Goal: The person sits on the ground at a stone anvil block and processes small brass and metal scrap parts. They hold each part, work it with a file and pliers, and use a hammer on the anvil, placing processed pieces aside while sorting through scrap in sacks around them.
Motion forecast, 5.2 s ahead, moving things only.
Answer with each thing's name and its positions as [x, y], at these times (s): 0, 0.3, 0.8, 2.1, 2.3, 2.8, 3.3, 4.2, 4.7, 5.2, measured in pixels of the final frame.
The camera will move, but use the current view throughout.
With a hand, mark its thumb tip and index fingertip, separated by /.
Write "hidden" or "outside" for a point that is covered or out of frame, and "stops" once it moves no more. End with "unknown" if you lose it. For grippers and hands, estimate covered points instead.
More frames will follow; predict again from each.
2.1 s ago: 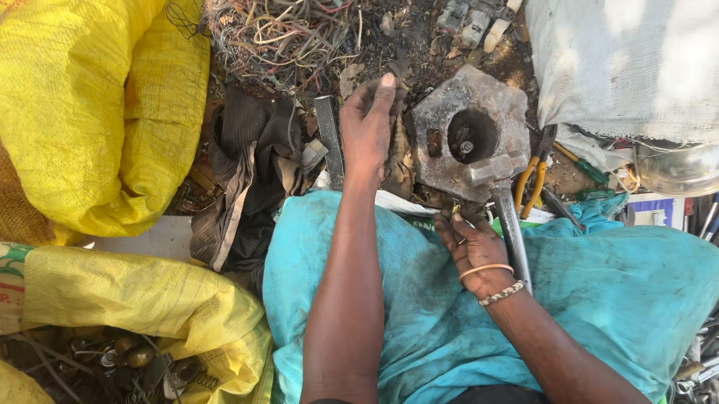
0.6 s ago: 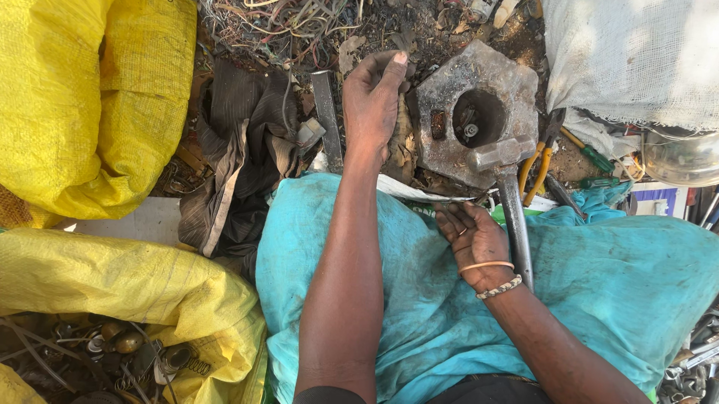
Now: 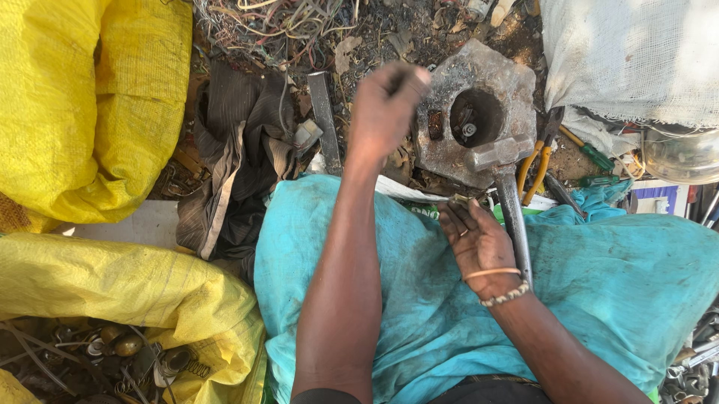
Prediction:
small brass part: [458, 201] [482, 192] [484, 195] [472, 135] [475, 131] [477, 134] [473, 133] [473, 135] [464, 141] [463, 146]
screwdriver with green handle and yellow shaft: [580, 144] [580, 144] [580, 144] [584, 141] [591, 146] [625, 186] [601, 175] [596, 175] [578, 174] [579, 169]
left hand: [432, 81]/[429, 83] [475, 200]/[475, 187] [472, 204]/[479, 188] [464, 137]/[477, 130] [469, 137]/[486, 125] [475, 142]/[488, 126] [472, 142]/[485, 127] [475, 144]/[488, 124] [465, 148]/[475, 135] [464, 151]/[476, 143]
right hand: [473, 197]/[465, 196] [495, 198]/[490, 192] [495, 209]/[495, 188] [578, 148]/[579, 135] [595, 149]/[589, 140] [619, 208]/[620, 180] [604, 207]/[594, 167] [595, 204]/[588, 168] [588, 204]/[574, 167] [599, 204]/[571, 164]

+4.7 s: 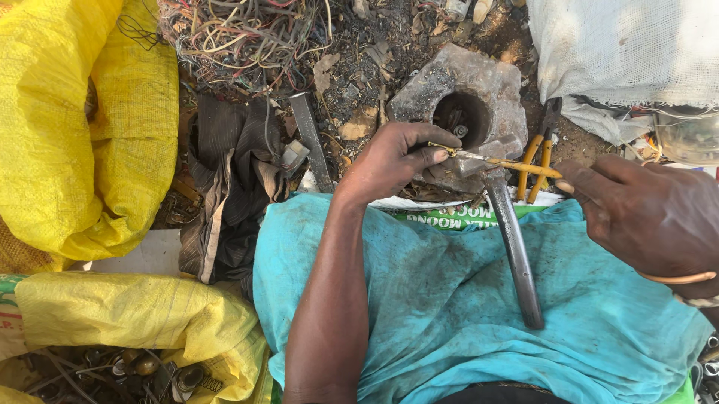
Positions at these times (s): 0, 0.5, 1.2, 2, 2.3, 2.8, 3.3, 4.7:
small brass part: [446, 149] [444, 155] [438, 145] [443, 118] [446, 119] [442, 109] [440, 103] [441, 97]
screwdriver with green handle and yellow shaft: [564, 176] [564, 171] [540, 189] [532, 193] [521, 189] [504, 195] [506, 183] [490, 176]
left hand: [447, 157]/[457, 142] [445, 160]/[458, 151] [441, 153]/[454, 139] [434, 121]/[453, 107] [434, 121]/[453, 105] [434, 111]/[451, 101] [431, 105]/[458, 96] [444, 117]/[447, 81]
right hand: [581, 205]/[564, 166] [593, 204]/[560, 164] [539, 197]/[537, 181] [528, 204]/[531, 178] [518, 196]/[523, 170] [498, 201]/[502, 178] [501, 194]/[510, 172] [491, 177]/[493, 156]

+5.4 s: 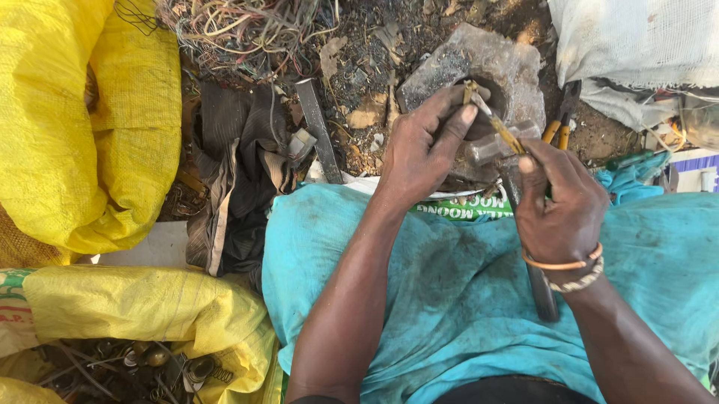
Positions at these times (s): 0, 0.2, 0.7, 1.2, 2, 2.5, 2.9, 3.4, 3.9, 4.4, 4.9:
small brass part: [469, 92] [467, 83] [461, 81] [464, 82] [447, 81] [435, 75] [426, 68] [418, 69] [430, 73] [430, 82] [434, 84]
screwdriver with green handle and yellow shaft: [525, 157] [506, 160] [519, 152] [542, 129] [519, 144] [507, 137] [496, 119] [483, 138] [512, 124] [506, 137] [506, 131]
left hand: [471, 111]/[479, 91] [468, 104]/[485, 86] [455, 105]/[451, 79] [461, 107]/[473, 95] [451, 102]/[462, 78] [445, 99]/[443, 66] [430, 91]/[437, 67] [429, 88]/[411, 62] [434, 97]/[435, 63] [437, 103]/[426, 63] [440, 111]/[430, 71]
right hand: [524, 159]/[529, 145] [508, 157]/[508, 134] [520, 156]/[512, 129] [570, 149]/[535, 109] [529, 159]/[513, 116] [510, 148]/[498, 111] [497, 131]/[490, 100] [478, 148]/[475, 120] [520, 136]/[509, 105] [504, 140]/[493, 113] [510, 143]/[497, 110]

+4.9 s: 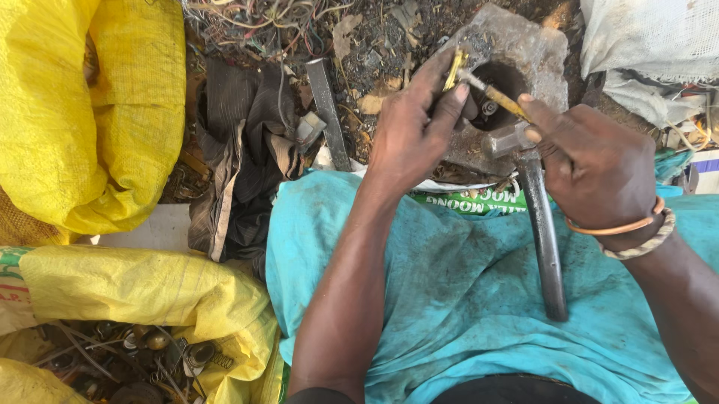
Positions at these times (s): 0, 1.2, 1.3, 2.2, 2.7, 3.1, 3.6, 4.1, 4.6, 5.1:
small brass part: [455, 68] [431, 65] [422, 70] [643, 215] [672, 250] [686, 265] [637, 243] [634, 241] [653, 247] [646, 241]
screwdriver with green handle and yellow shaft: [531, 121] hidden hidden [696, 208] outside outside [694, 297] [699, 319] [700, 318] [677, 311]
left hand: [460, 97]/[451, 54] [440, 87]/[430, 61] [433, 83]/[418, 51] [672, 263]/[691, 194] [664, 255]/[657, 235] [713, 286]/[711, 258] [639, 254]/[647, 229] [637, 255]/[640, 224] [650, 265]/[657, 231] [647, 262]/[651, 223]
right hand: [534, 134]/[523, 97] [528, 312]/[510, 276] [523, 331]/[505, 297] [654, 226]/[621, 213] [699, 267]/[671, 246] [688, 268]/[663, 245] [695, 305]/[693, 269] [688, 329]/[713, 296] [692, 329]/[708, 292] [672, 323]/[677, 286]

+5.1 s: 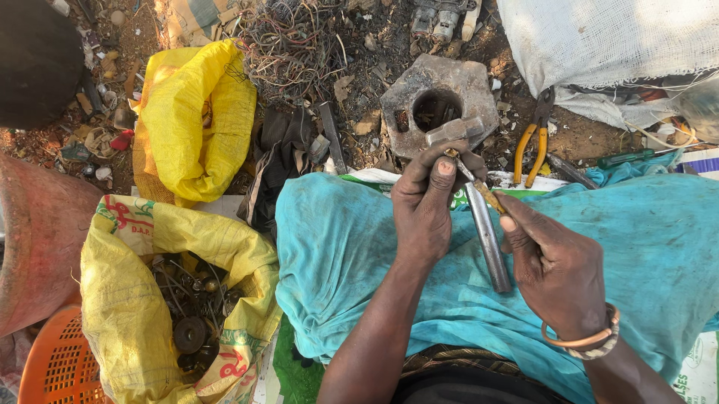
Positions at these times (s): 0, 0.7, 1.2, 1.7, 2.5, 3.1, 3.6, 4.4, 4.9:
small brass part: [452, 154] [459, 155] [469, 161] [432, 166] [437, 175] [432, 168] [443, 155] [487, 200] [479, 203]
screwdriver with green handle and yellow shaft: [506, 214] [503, 217] [483, 239] [512, 210] [518, 212] [481, 222] [476, 212] [542, 203] [544, 205]
left hand: [448, 165]/[460, 145] [459, 168]/[463, 145] [465, 174]/[483, 159] [424, 179]/[427, 158] [435, 187]/[432, 167] [433, 181]/[430, 159] [439, 170]/[438, 150] [479, 207]/[484, 196] [481, 212]/[480, 192]
right hand: [503, 223]/[502, 195] [502, 222]/[498, 196] [496, 234]/[465, 222] [519, 228]/[507, 192] [532, 236]/[507, 203] [480, 231]/[477, 201] [473, 217]/[478, 195] [498, 209]/[497, 195] [497, 212]/[498, 198]

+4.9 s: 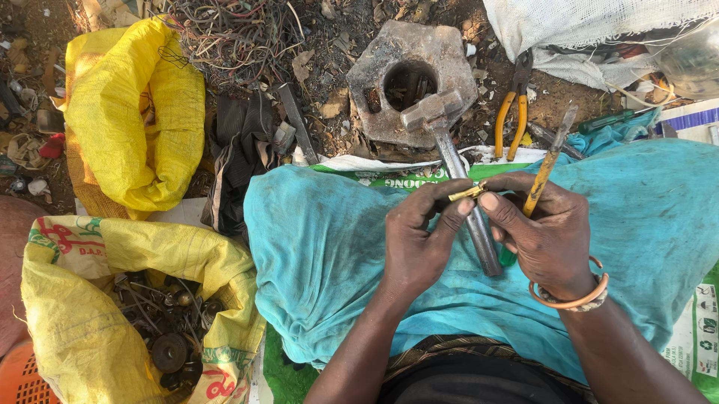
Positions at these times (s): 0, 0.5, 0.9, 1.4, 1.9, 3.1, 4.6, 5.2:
small brass part: [466, 193] [443, 188] [424, 187] [428, 192] [423, 190] [416, 186] [395, 182] [423, 168]
screwdriver with green handle and yellow shaft: [536, 191] [506, 201] [528, 219] [535, 212] [537, 204] [515, 218] [500, 185] [475, 174]
left hand: [470, 205]/[467, 181] [443, 196]/[453, 180] [424, 193]/[435, 179] [430, 197]/[439, 182] [424, 192]/[436, 184] [421, 194]/[424, 175] [394, 189]/[393, 166] [422, 179]/[419, 157]
right hand: [487, 201]/[486, 184] [496, 211]/[488, 183] [534, 234]/[523, 202] [550, 239]/[521, 204] [571, 240]/[518, 195] [517, 233]/[484, 201] [525, 196]/[470, 172] [439, 176]/[441, 161]

